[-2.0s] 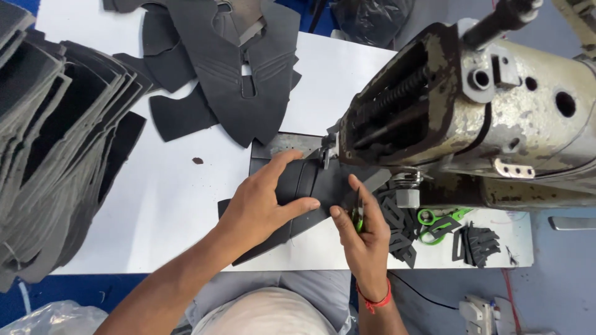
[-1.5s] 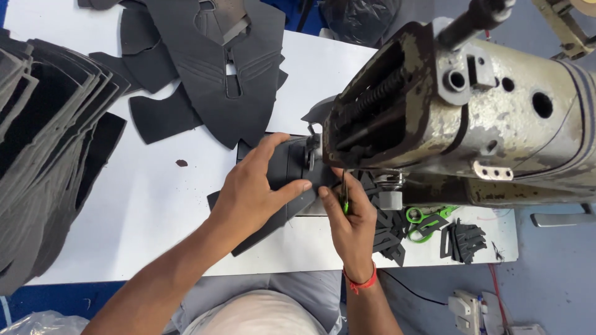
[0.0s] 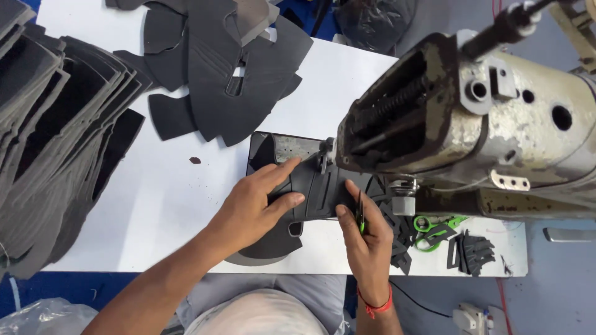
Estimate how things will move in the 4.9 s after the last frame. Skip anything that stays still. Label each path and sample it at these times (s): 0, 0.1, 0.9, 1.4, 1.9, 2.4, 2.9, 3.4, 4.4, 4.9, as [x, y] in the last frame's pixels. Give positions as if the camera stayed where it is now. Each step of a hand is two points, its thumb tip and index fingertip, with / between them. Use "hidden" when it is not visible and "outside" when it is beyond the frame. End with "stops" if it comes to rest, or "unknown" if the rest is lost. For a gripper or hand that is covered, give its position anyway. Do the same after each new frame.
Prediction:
green-handled thread snips: [360, 214] [363, 213] [362, 191] [365, 210] [368, 229] [355, 229] [365, 196] hidden hidden [431, 249]
black shoe upper panel: [303, 200] [305, 197] [296, 174] [314, 143] [319, 181] [312, 178] [309, 162] [308, 141] [304, 124] [304, 124]
black shoe upper panel: outside outside outside outside outside outside outside outside outside [94, 178]
left hand: [302, 199]/[297, 158] [307, 195]/[301, 153] [316, 144]/[323, 108] [320, 150]/[319, 135] [312, 178]/[308, 169] [306, 209]/[295, 150] [301, 188]/[290, 132] [303, 153]/[297, 103] unknown
right hand: [341, 209]/[350, 184] [342, 206]/[351, 182] [346, 181]/[352, 183] [381, 182]/[384, 171] [344, 225]/[355, 216] [334, 222]/[340, 205] [349, 183]/[347, 179] [358, 172]/[351, 170] [405, 173]/[403, 171] [415, 229]/[417, 218]

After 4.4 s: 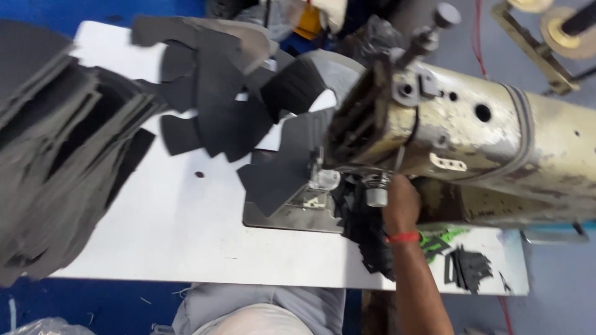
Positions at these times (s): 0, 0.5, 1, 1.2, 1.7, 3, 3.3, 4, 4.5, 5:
green-handled thread snips: hidden [411, 246] [415, 253] [444, 280] [409, 311] [373, 287] [364, 289] [350, 282] [347, 277] [342, 257]
black shoe upper panel: [23, 61] [93, 140] [202, 266] outside [317, 257] [312, 267] [314, 267] [317, 264] [315, 258] [301, 237]
small black slotted patch: hidden [375, 224] [380, 222] [410, 247] [372, 309] [314, 261] [316, 259] [315, 258] [315, 254] [306, 232]
right hand: [392, 186]/[391, 184] [396, 228]/[398, 219] [388, 241]/[392, 234] [422, 264]/[431, 255] [394, 297]/[399, 288] [361, 270]/[355, 258] [351, 275]/[343, 260] [327, 280]/[324, 262] [324, 276]/[323, 255] [316, 257]/[317, 235]

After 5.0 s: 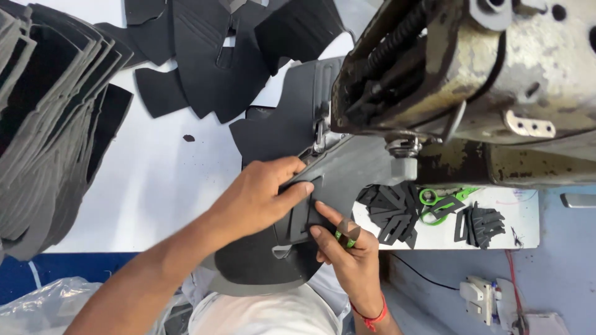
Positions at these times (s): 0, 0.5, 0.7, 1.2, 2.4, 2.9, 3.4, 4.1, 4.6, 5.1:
green-handled thread snips: [346, 234] [345, 210] [349, 199] [347, 184] [352, 161] [369, 275] [323, 265] [284, 211] [256, 172] [285, 191]
black shoe upper panel: [298, 88] [298, 88] [298, 88] [298, 88] [298, 88] [298, 88] [298, 88] [247, 136] [217, 167] [210, 183]
black shoe upper panel: [298, 216] [286, 202] [291, 191] [284, 187] [300, 154] [303, 140] stops
small black slotted patch: [304, 210] [296, 190] [301, 178] [301, 165] [307, 120] [290, 117] [293, 129] stops
left hand: [309, 187]/[301, 180] [306, 155]/[299, 154] [308, 144]/[298, 142] [314, 153]/[299, 118] [301, 137]/[300, 101] [303, 132]/[277, 116] [266, 142]/[250, 135] [254, 114]/[253, 74] [205, 166]/[193, 101] [198, 179]/[195, 125]
right hand: [316, 234]/[318, 209] [313, 206]/[317, 183] [316, 195]/[319, 174] [318, 180]/[319, 171] [335, 149]/[344, 151] [344, 268]/[351, 261] [300, 257]/[297, 252] [321, 233]/[305, 230] [251, 183]/[253, 179] [230, 161]/[223, 176]

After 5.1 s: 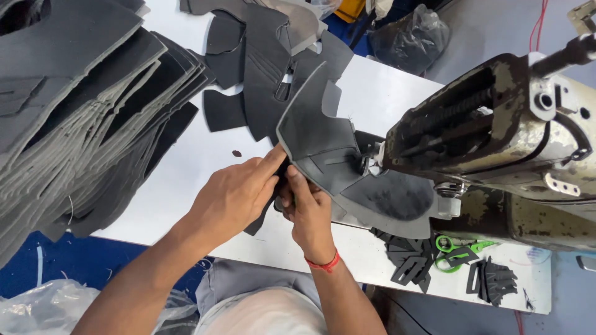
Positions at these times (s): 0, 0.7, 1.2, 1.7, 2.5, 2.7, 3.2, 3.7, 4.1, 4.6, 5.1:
green-handled thread snips: [331, 203] [371, 232] [405, 201] [387, 212] [408, 200] [445, 243] [398, 211] [403, 201] [407, 195] [408, 188] hidden
black shoe upper panel: [272, 186] [259, 112] stops
black shoe upper panel: [340, 167] [352, 185] [342, 199] [340, 190] [346, 164] [327, 182] [337, 190] [337, 195] [339, 187] [335, 175] [327, 157]
small black slotted patch: [337, 163] [341, 180] [343, 192] [345, 177] [353, 152] [348, 184] [358, 186] [360, 189] [364, 179] [364, 156] hidden
left hand: [273, 180]/[283, 137] [352, 170]/[362, 134] [359, 179]/[356, 157] [359, 182]/[362, 144] [351, 142]/[339, 141] [340, 237]/[328, 256] [351, 186]/[350, 148] [354, 188]/[347, 151] [356, 175]/[354, 139] [355, 152]/[360, 122] [369, 125]/[396, 116]
right hand: [295, 170]/[285, 182] [355, 212]/[379, 185] [383, 188]/[384, 185] [363, 205]/[376, 183] [393, 186]/[397, 189] [425, 223]/[429, 219] [375, 203]/[388, 179] [382, 195]/[390, 176] [387, 189]/[393, 175] [391, 176]/[389, 179] [423, 176]/[423, 168]

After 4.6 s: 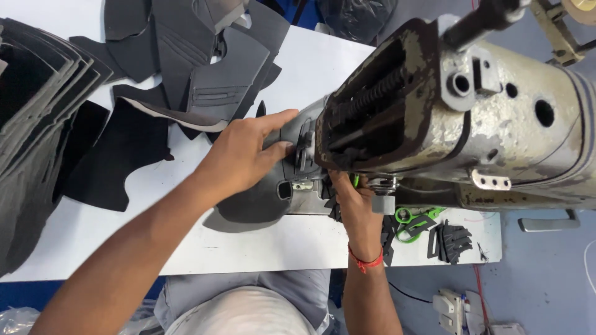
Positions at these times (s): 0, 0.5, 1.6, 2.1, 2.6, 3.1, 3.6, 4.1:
green-handled thread snips: [355, 181] hidden [348, 226] [329, 226] [344, 193] [355, 177] [312, 251] [296, 249]
black shoe upper panel: [277, 172] [269, 151] [303, 173] [290, 173] [283, 159] [286, 145] [277, 133] [277, 133]
left hand: [288, 150]/[292, 112] [298, 118]/[328, 104] [292, 167]/[290, 161] [282, 196]/[275, 145] [285, 175]/[283, 123] [291, 141]/[298, 90] [196, 191]/[193, 182] [212, 256]/[205, 248]
right hand: [336, 169]/[334, 172] [375, 160]/[374, 151] [325, 219]/[331, 194] [309, 220]/[316, 194] [323, 181]/[325, 167] [340, 162]/[337, 169] [299, 238]/[294, 238] [288, 244]/[290, 241]

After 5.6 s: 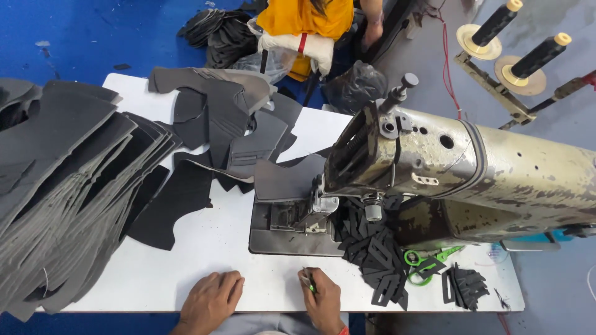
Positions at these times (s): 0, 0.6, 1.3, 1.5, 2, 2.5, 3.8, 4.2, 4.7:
green-handled thread snips: [308, 280] [308, 280] [305, 271] [292, 252] [296, 250] [303, 249] [350, 255] [340, 260] [340, 265]
black shoe upper panel: [33, 149] [33, 149] [33, 149] [33, 149] [33, 149] [33, 149] [33, 149] outside hidden
small black slotted patch: hidden hidden hidden hidden hidden hidden [331, 256] [319, 256] [319, 260]
left hand: [239, 285]/[236, 275] [240, 285]/[236, 277] [246, 271]/[239, 268] [262, 243]/[250, 249] [271, 228]/[259, 236] [275, 226]/[264, 233] [266, 269]/[267, 258] outside unknown
right hand: [302, 275]/[305, 274] [302, 277]/[305, 274] [300, 270]/[304, 266] [294, 259]/[298, 248] [296, 252]/[300, 245] [300, 250]/[305, 245] [334, 256]/[332, 257] [321, 263]/[320, 258] [323, 269]/[322, 263]

